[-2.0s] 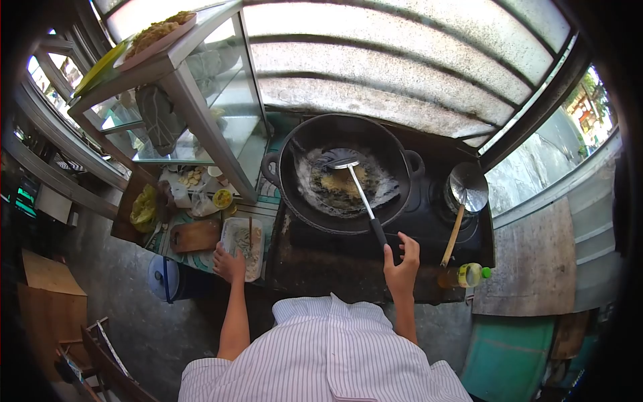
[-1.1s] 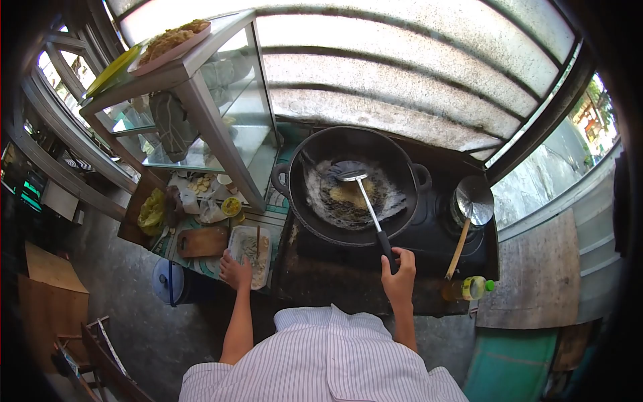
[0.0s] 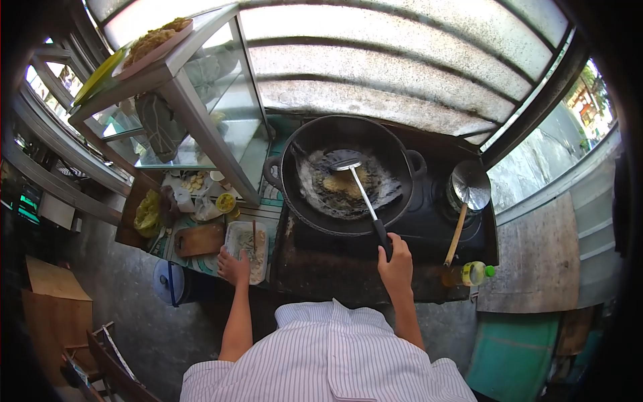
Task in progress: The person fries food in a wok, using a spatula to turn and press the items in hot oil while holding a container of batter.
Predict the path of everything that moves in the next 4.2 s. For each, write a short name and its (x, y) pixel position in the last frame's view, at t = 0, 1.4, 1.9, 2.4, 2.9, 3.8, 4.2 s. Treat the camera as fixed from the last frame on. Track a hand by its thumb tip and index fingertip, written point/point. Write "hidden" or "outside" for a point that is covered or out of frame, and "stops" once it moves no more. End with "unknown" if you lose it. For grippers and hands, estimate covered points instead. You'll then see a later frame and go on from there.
metal spatula with black handle: (368, 202) (387, 198) (381, 180) (360, 194) (374, 205) (406, 226) (392, 222)
right hand: (383, 247)/(392, 234) (412, 242)/(417, 257) (400, 222)/(407, 232) (388, 232)/(399, 235) (411, 247)/(421, 245) (444, 271)/(452, 267) (425, 266)/(434, 266)

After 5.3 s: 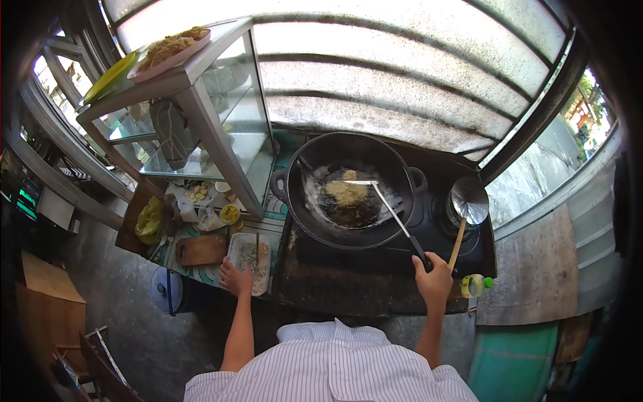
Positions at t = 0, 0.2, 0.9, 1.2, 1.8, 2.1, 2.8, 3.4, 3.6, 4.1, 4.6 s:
metal spatula with black handle: (394, 215) (390, 205) (378, 223) (388, 229) (409, 227) (405, 232) (382, 220) (376, 214) (372, 212) (389, 206) (397, 202)
right hand: (416, 259)/(424, 256) (408, 242)/(415, 242) (403, 264)/(410, 261) (416, 270)/(423, 266) (433, 272)/(444, 267) (430, 274)/(440, 269) (409, 261)/(417, 259) (405, 260)/(414, 253) (402, 257)/(410, 249) (408, 249)/(416, 249) (411, 248)/(414, 253)

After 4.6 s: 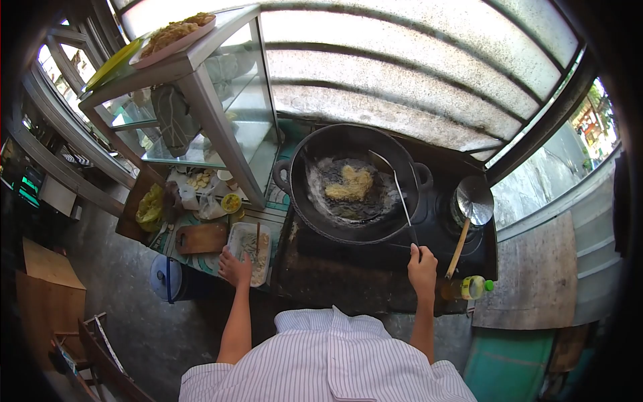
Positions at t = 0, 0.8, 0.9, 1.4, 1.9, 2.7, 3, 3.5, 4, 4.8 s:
metal spatula with black handle: (402, 198) (387, 208) (382, 212) (390, 207) (376, 210) (383, 212) (382, 216) (386, 217) (384, 213) (385, 206)
right hand: (414, 246)/(416, 251) (407, 258)/(405, 271) (403, 260)/(402, 273) (403, 251)/(402, 264) (397, 253)/(392, 269) (407, 263)/(405, 278) (410, 267)/(409, 282) (415, 268)/(414, 282) (412, 264)/(412, 277) (404, 252)/(406, 264)

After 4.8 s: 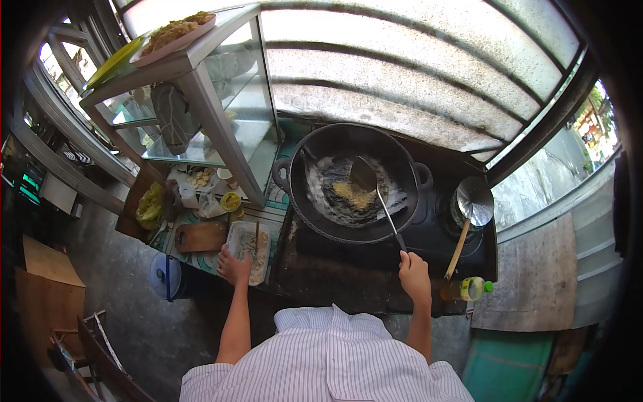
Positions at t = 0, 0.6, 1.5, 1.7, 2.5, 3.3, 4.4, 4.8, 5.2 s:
metal spatula with black handle: (384, 206) (373, 217) (394, 223) (403, 222) (399, 223) (392, 219) (388, 215) (385, 222) (415, 202)
right hand: (403, 252)/(404, 265) (403, 261)/(402, 278) (421, 273)/(422, 289) (427, 269)/(428, 282) (420, 265)/(420, 280) (420, 255)/(421, 272) (428, 248)/(432, 268) (428, 254)/(432, 275) (442, 239)/(443, 254)

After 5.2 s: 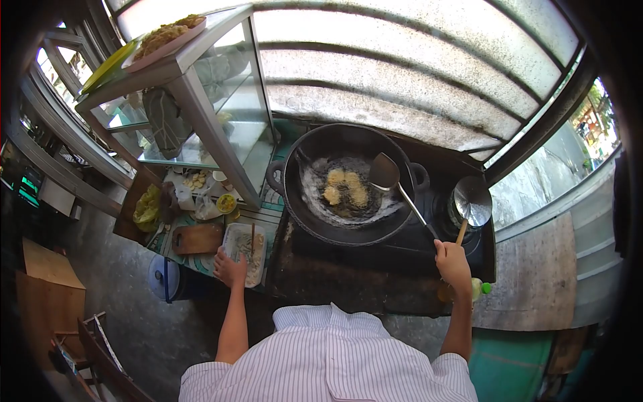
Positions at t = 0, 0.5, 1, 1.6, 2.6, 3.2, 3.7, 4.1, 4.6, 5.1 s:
metal spatula with black handle: (410, 204) (393, 216) (399, 217) (389, 225) (381, 227) (394, 183) (375, 194) (384, 198) (372, 201) (368, 204)
left hand: (240, 255)/(220, 248) (240, 255)/(220, 248) (240, 255)/(220, 248) (240, 256)/(220, 248) (240, 256)/(220, 249) (240, 255)/(220, 248) (240, 255)/(220, 248) (239, 253)/(220, 249) (231, 252)/(219, 248) (227, 274)/(227, 275)
right hand: (438, 241)/(439, 256) (428, 250)/(430, 271) (434, 248)/(438, 269) (433, 255)/(438, 276) (418, 263)/(427, 275) (422, 227)/(429, 237) (401, 233)/(413, 239) (410, 243)/(422, 245) (394, 244)/(405, 244) (390, 255)/(400, 251)

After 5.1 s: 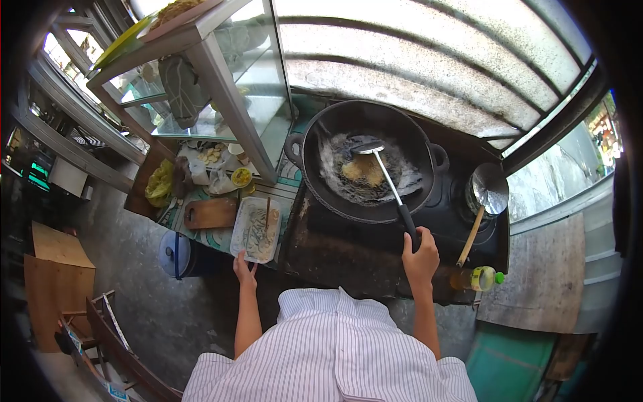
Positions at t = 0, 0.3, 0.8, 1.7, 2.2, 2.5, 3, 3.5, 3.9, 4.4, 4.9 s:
metal spatula with black handle: (389, 181) (389, 181) (392, 186) (394, 189) (392, 182) (398, 177) (419, 176) (417, 183) (410, 190) (405, 190) (421, 174)
clear plastic batter container: (256, 229) (257, 230) (294, 263) (342, 262) stops
left hand: (239, 249)/(239, 250) (242, 255)/(242, 253) (259, 257)/(263, 255) (300, 235)/(299, 227) (328, 246)/(320, 228) (325, 241)/(323, 229) stops
right hand: (409, 235)/(418, 231) (408, 238)/(419, 230) (412, 248)/(423, 239) (414, 253)/(427, 241) (407, 237)/(421, 217) (416, 228)/(423, 210) (433, 222)/(437, 217) (433, 229)/(435, 228) (430, 228)/(430, 233) (429, 230)/(424, 238) (439, 228)/(442, 227)

